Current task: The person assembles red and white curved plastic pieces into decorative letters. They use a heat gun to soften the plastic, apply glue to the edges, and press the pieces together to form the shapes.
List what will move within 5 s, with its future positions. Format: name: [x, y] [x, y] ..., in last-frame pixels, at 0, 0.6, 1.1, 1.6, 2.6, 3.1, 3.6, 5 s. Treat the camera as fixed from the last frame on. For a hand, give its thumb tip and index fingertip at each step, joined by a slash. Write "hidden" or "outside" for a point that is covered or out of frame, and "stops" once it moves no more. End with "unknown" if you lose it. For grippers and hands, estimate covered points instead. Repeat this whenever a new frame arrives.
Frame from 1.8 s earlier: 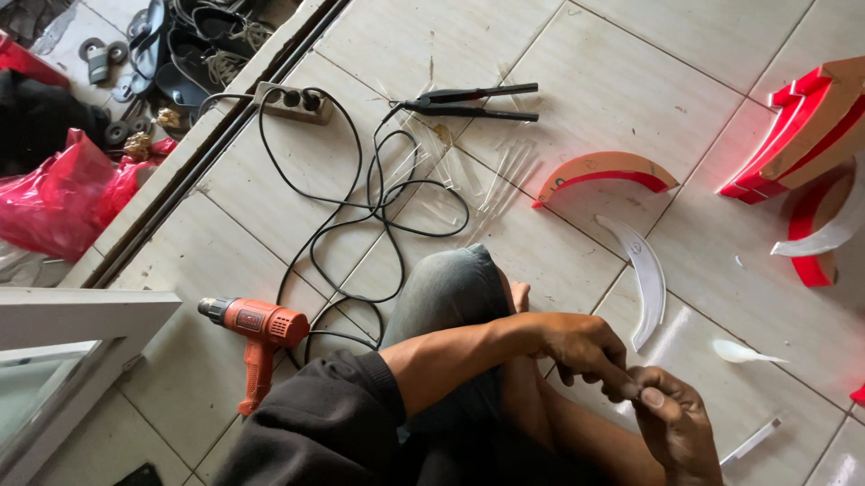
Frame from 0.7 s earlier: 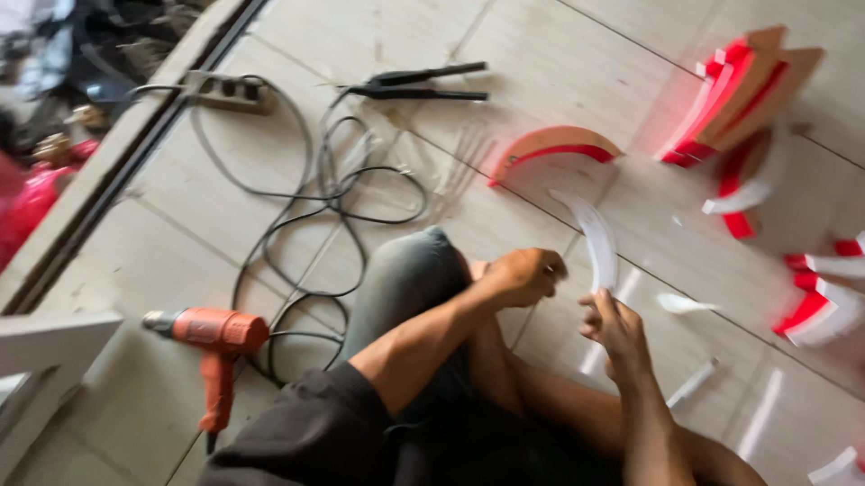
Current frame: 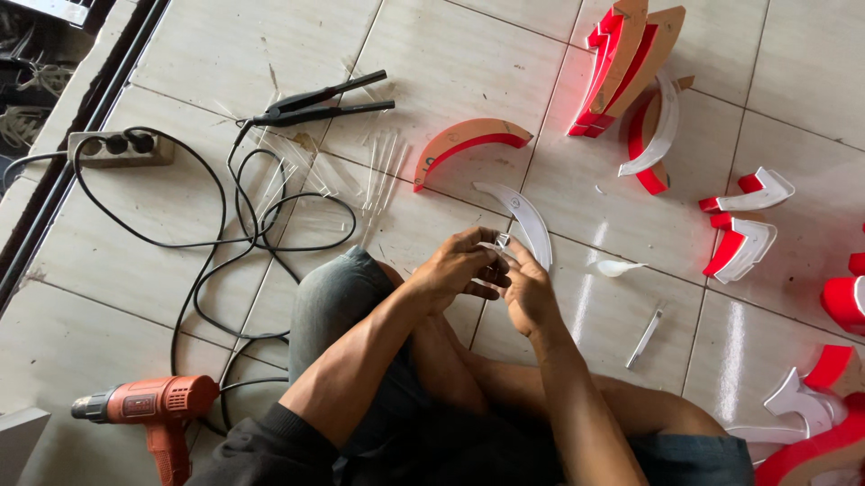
orange heat gun: [155, 404] [155, 404] [155, 404] [155, 404] [155, 404] [155, 410] [259, 232] [479, 197]
short clear plastic strip: [501, 243] [511, 250] [487, 254] [470, 258] [465, 235] [473, 239] stops
left hand: [498, 252]/[509, 243] [507, 243]/[506, 246] [412, 185]/[415, 166] unknown
right hand: [508, 260]/[512, 240] [517, 264]/[517, 251] [498, 246]/[505, 243] [490, 270]/[488, 250] [465, 279]/[464, 249] [507, 338]/[505, 286] [507, 360]/[499, 308] [497, 364]/[496, 314]

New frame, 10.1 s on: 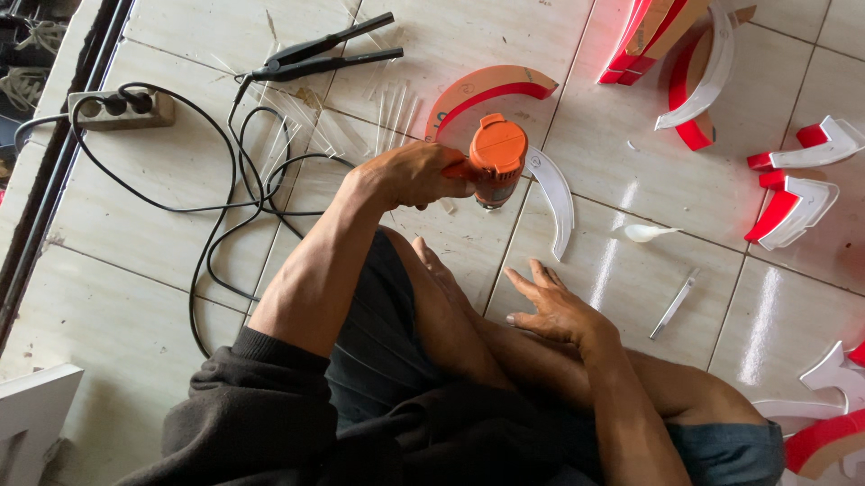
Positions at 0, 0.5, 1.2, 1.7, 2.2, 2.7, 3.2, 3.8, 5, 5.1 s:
orange heat gun: [496, 155] [493, 153] [481, 140] [500, 158] stops
left hand: [473, 189]/[451, 191] [470, 186]/[449, 188] [462, 171]/[440, 173] [476, 190]/[455, 190] [471, 189]/[447, 192] stops
right hand: [507, 321]/[506, 269] [507, 321]/[506, 269] [509, 321]/[507, 269] [507, 320]/[507, 270] [498, 354]/[488, 348] [491, 355]/[481, 308] [494, 343]/[487, 306] stops

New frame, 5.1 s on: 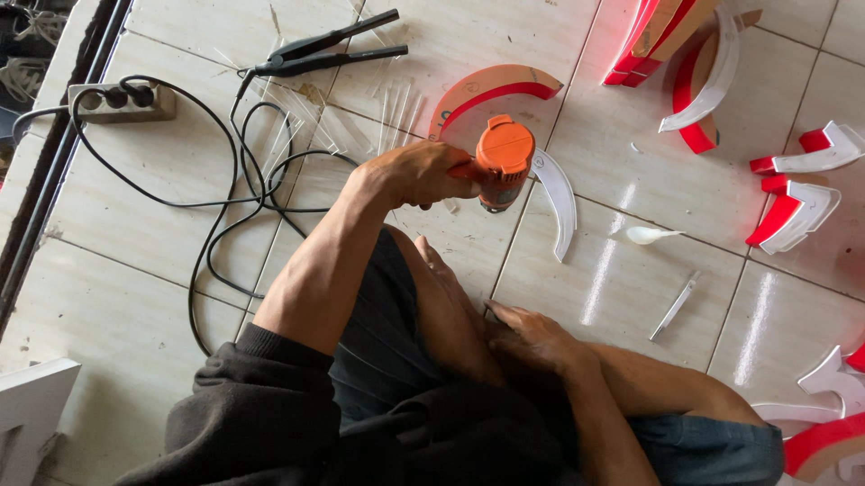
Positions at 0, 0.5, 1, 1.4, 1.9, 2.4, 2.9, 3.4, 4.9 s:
orange heat gun: [504, 158] [488, 142] [491, 146] [500, 156] [499, 153] [488, 143] [406, 113] [71, 274] [162, 324]
thin metal cutter blade: [674, 306] [674, 306] [674, 306] [674, 306] [674, 306] [674, 306] [636, 325] [627, 309] [477, 261]
left hand: [474, 190]/[454, 192] [467, 174]/[443, 177] [470, 181]/[445, 182] [471, 187]/[452, 190] [472, 185]/[450, 187] [467, 180]/[437, 180] [408, 166]/[379, 163] [142, 291]/[150, 283] [337, 349]/[273, 302]
right hand: [495, 342]/[484, 300] [496, 341]/[484, 303] [494, 342]/[485, 300] [496, 341]/[485, 299] [495, 342]/[483, 297] [574, 302]/[573, 295] [638, 315]/[644, 331] [629, 318]/[642, 303] [514, 278]/[509, 269]

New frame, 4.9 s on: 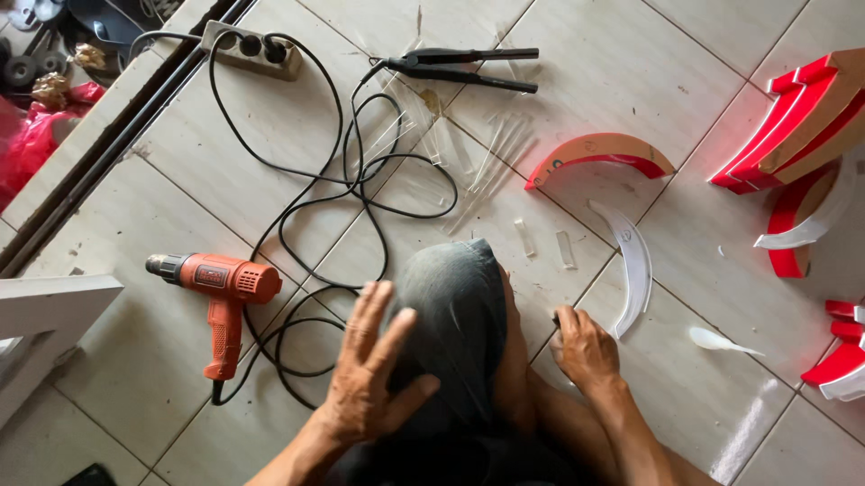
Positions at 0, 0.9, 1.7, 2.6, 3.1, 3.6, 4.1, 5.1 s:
thin metal cutter blade: [557, 319] [576, 249] [566, 237] [582, 244] [568, 240] [566, 239] [567, 238] [571, 366]
left hand: [424, 370]/[389, 309] [463, 371]/[452, 320] stops
right hand: [567, 338]/[566, 328] [575, 270]/[578, 254] [571, 267]/[569, 251] [580, 275]/[587, 259] [575, 273]/[573, 256] [568, 272]/[568, 254] [573, 273]/[570, 253] [567, 269]/[574, 268]

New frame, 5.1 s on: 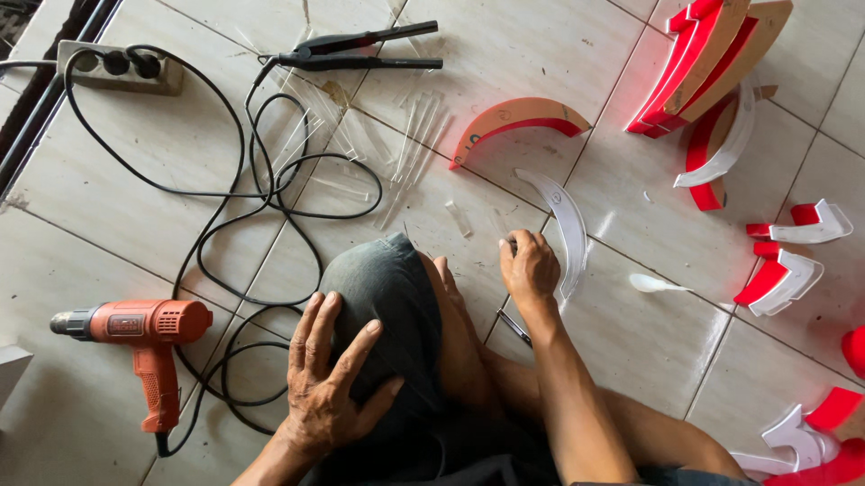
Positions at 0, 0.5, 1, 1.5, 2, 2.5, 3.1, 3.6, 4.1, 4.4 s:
white curved plastic piece: [569, 224] [569, 224] [569, 224] [569, 224] [569, 224] [569, 224] [568, 231] [556, 236] [556, 230] [557, 229]
short clear plastic strip: [500, 223] [512, 221] [508, 222] [516, 239] [524, 254] [562, 231] hidden hidden hidden hidden
left hand: [399, 374]/[376, 326] [399, 374]/[377, 328] [401, 375]/[378, 327] [530, 240]/[535, 234] [520, 227]/[515, 233] [549, 230]/[553, 217] [555, 220]/[561, 221] [544, 217]/[553, 212] [538, 231]/[545, 226] [545, 235]/[550, 230]
right hand: [503, 243]/[510, 240] [524, 242]/[523, 254] [510, 240]/[517, 240] [591, 259]/[587, 248] [526, 264]/[537, 258] [572, 248]/[578, 244] [591, 238]/[590, 228] [574, 244]/[578, 245] [571, 241]/[575, 243] [559, 243]/[564, 246]

